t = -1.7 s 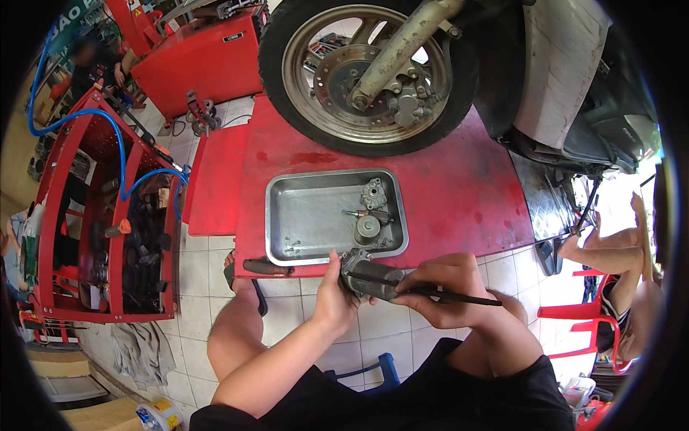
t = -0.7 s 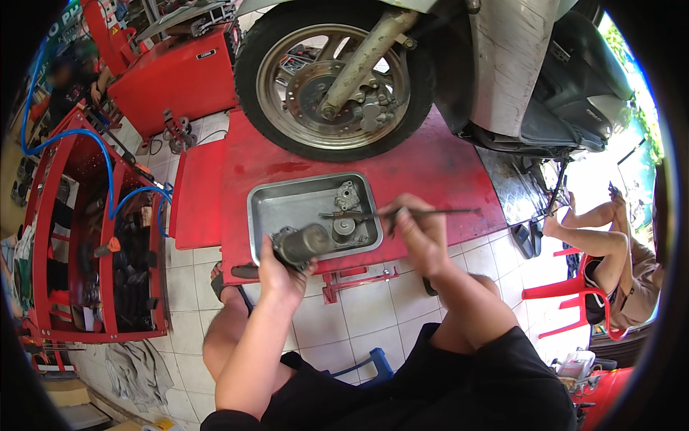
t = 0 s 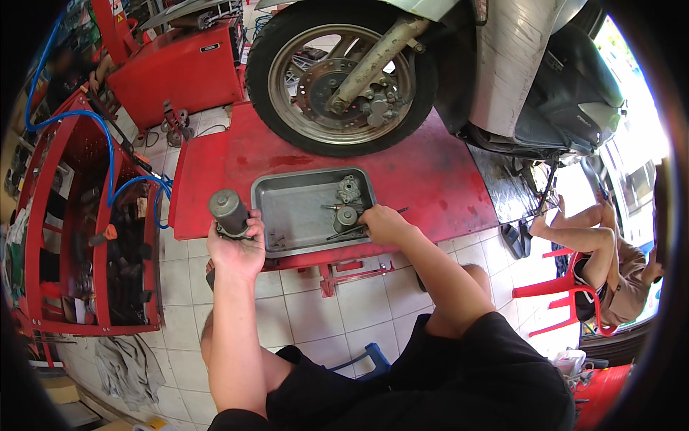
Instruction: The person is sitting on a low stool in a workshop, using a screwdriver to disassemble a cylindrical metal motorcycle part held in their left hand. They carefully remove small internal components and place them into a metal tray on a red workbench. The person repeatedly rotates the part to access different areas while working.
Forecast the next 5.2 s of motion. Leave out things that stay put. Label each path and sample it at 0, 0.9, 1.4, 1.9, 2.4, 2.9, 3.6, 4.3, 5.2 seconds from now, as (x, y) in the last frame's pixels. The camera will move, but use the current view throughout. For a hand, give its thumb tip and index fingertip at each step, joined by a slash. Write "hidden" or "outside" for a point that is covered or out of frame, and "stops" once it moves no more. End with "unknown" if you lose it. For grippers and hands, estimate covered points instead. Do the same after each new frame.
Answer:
cylindrical metal starter motor: (229, 213) (219, 208) (214, 210) (225, 210) (223, 238) (194, 232) (208, 224) (209, 223) (209, 218)
thin black screwdriver: (367, 224) (293, 234) (285, 231) (288, 230) (292, 227) (280, 227) (307, 231) (374, 223) (278, 233)
left hand: (220, 215)/(242, 204) (212, 209)/(234, 194) (205, 209)/(227, 193) (202, 203)/(233, 187) (196, 209)/(235, 198) (189, 213)/(209, 195) (207, 208)/(223, 193) (205, 207)/(224, 193) (203, 204)/(219, 192)
right hand: (371, 230)/(363, 225) (299, 247)/(301, 238) (294, 240)/(291, 228) (297, 238)/(299, 227) (299, 236)/(304, 230) (292, 239)/(295, 231) (324, 243)/(326, 236) (372, 230)/(377, 222) (291, 246)/(295, 235)

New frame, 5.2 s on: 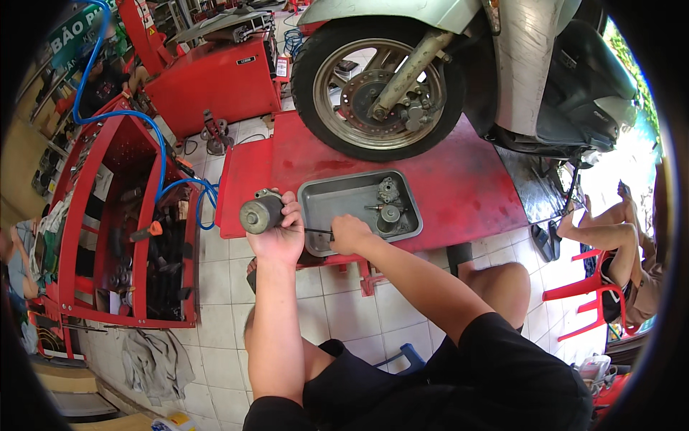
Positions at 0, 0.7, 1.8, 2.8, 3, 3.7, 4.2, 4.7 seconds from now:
cylindrical metal starter motor: (263, 212) (330, 219) (360, 233) (365, 237) (365, 237) (359, 234) (365, 237) (368, 237)
thin black screwdriver: (323, 232) (397, 211) (388, 233) (392, 236) (394, 236) (408, 216) (438, 214) (432, 226)
left hand: (257, 199)/(273, 189) (310, 208)/(341, 202) (335, 224)/(363, 216) (339, 230)/(368, 220) (338, 231)/(368, 221) (335, 231)/(366, 218) (340, 231)/(367, 220) (342, 230)/(368, 220)
right hand: (336, 244)/(339, 234) (385, 234)/(386, 228) (382, 248)/(385, 231) (380, 254)/(387, 235) (379, 254)/(387, 235) (421, 224)/(417, 216) (431, 221)/(424, 215) (425, 232)/(421, 225)

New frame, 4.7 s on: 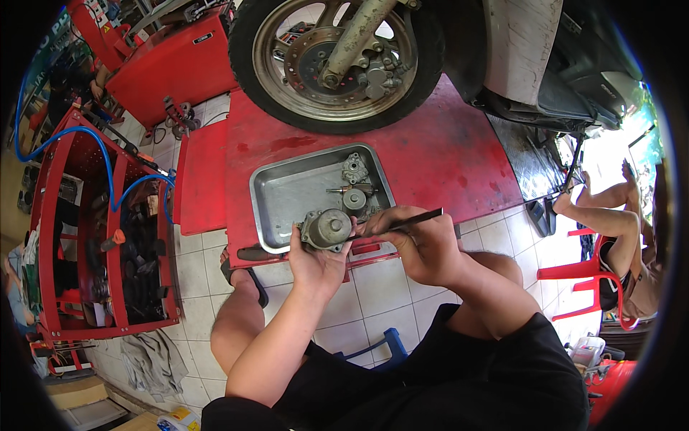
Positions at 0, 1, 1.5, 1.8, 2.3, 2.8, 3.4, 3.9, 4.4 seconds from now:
thin black screwdriver: (396, 225) (400, 213) (393, 207) (397, 198) (398, 202) (394, 219) (391, 231) (384, 219) (393, 230)
right hand: (388, 232)/(379, 226) (376, 231)/(380, 211) (383, 222)/(372, 185) (400, 199)/(382, 168) (395, 205)/(388, 190) (385, 227)/(386, 205) (393, 233)/(388, 211) (388, 227)/(381, 208) (381, 236)/(383, 217)

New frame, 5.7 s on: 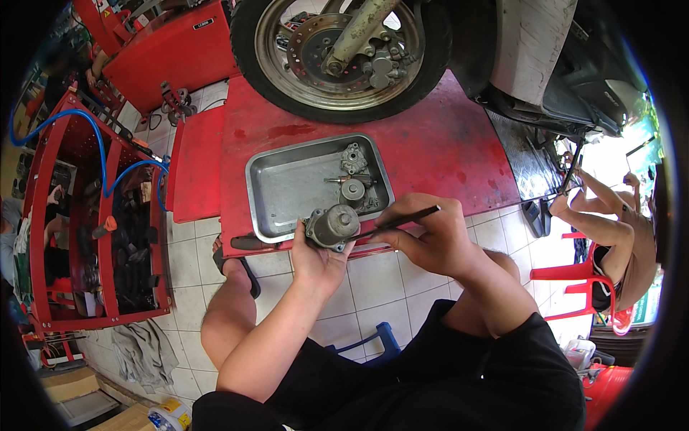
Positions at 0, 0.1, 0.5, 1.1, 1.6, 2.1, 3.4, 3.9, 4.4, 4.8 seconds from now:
cylindrical metal starter motor: (334, 226) (336, 226) (336, 226) (336, 241) (336, 244) (333, 241) (239, 234) (326, 248) (360, 265) (360, 270)
thin black screwdriver: (395, 223) (394, 222) (397, 225) (404, 247) (406, 253) (404, 259) (318, 195) (409, 205) (408, 228) (398, 244)
left hand: (301, 222)/(331, 207) (301, 221)/(331, 207) (303, 220)/(331, 207) (300, 233)/(330, 223) (298, 234)/(329, 224) (293, 230)/(328, 221) (175, 198)/(242, 192) (280, 190)/(339, 213) (346, 208)/(374, 238) (350, 220)/(375, 243)
right hand: (390, 232)/(380, 208) (386, 234)/(378, 210) (391, 235)/(381, 222) (388, 258)/(383, 253) (383, 259)/(379, 251) (380, 259)/(379, 254) (311, 207)/(321, 199) (372, 227)/(375, 217) (381, 246)/(383, 231) (380, 262)/(381, 244)

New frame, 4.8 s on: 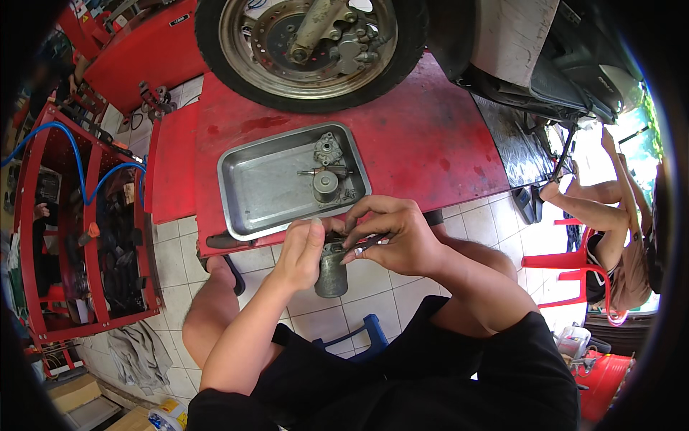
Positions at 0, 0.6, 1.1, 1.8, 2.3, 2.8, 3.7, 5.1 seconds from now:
thin black screwdriver: (369, 241) (365, 241) (364, 241) (361, 240) (371, 215) (436, 196) (423, 211) (411, 216)
right hand: (351, 261)/(350, 242) (344, 263)/(345, 235) (343, 263)/(346, 235) (343, 258)/(348, 238) (356, 236)/(353, 213) (441, 193)/(431, 185) (423, 213)/(410, 207) (393, 232)/(381, 192)

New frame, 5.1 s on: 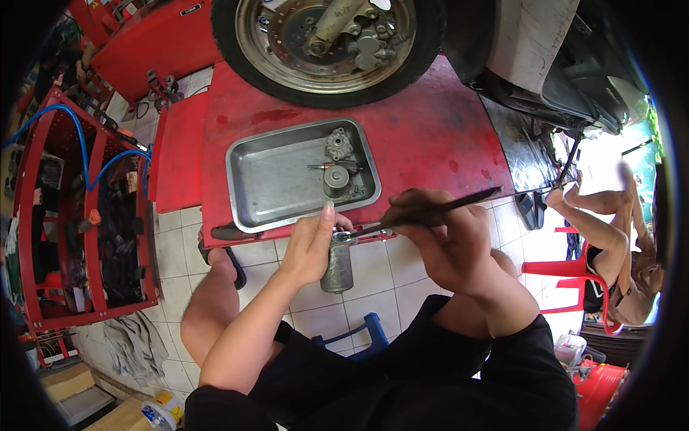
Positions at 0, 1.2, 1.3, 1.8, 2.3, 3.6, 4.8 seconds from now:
cylindrical metal starter motor: (337, 263) (329, 260) (330, 261) (334, 282) (335, 286) (257, 216) (223, 189)
thin black screwdriver: (426, 212) (427, 206) (455, 193) (379, 283) (394, 283) (367, 200) (280, 209)
left hand: (327, 205)/(348, 231) (312, 204)/(339, 227) (305, 205)/(343, 227) (323, 230)/(355, 241) (327, 234)/(360, 243) (203, 159)/(259, 175) (170, 165)/(212, 155)
right hand: (408, 227)/(399, 186) (407, 213)/(404, 206) (464, 187)/(447, 174) (345, 278)/(342, 251) (348, 276)/(346, 256) (349, 212)/(361, 204) (280, 223)/(287, 209)

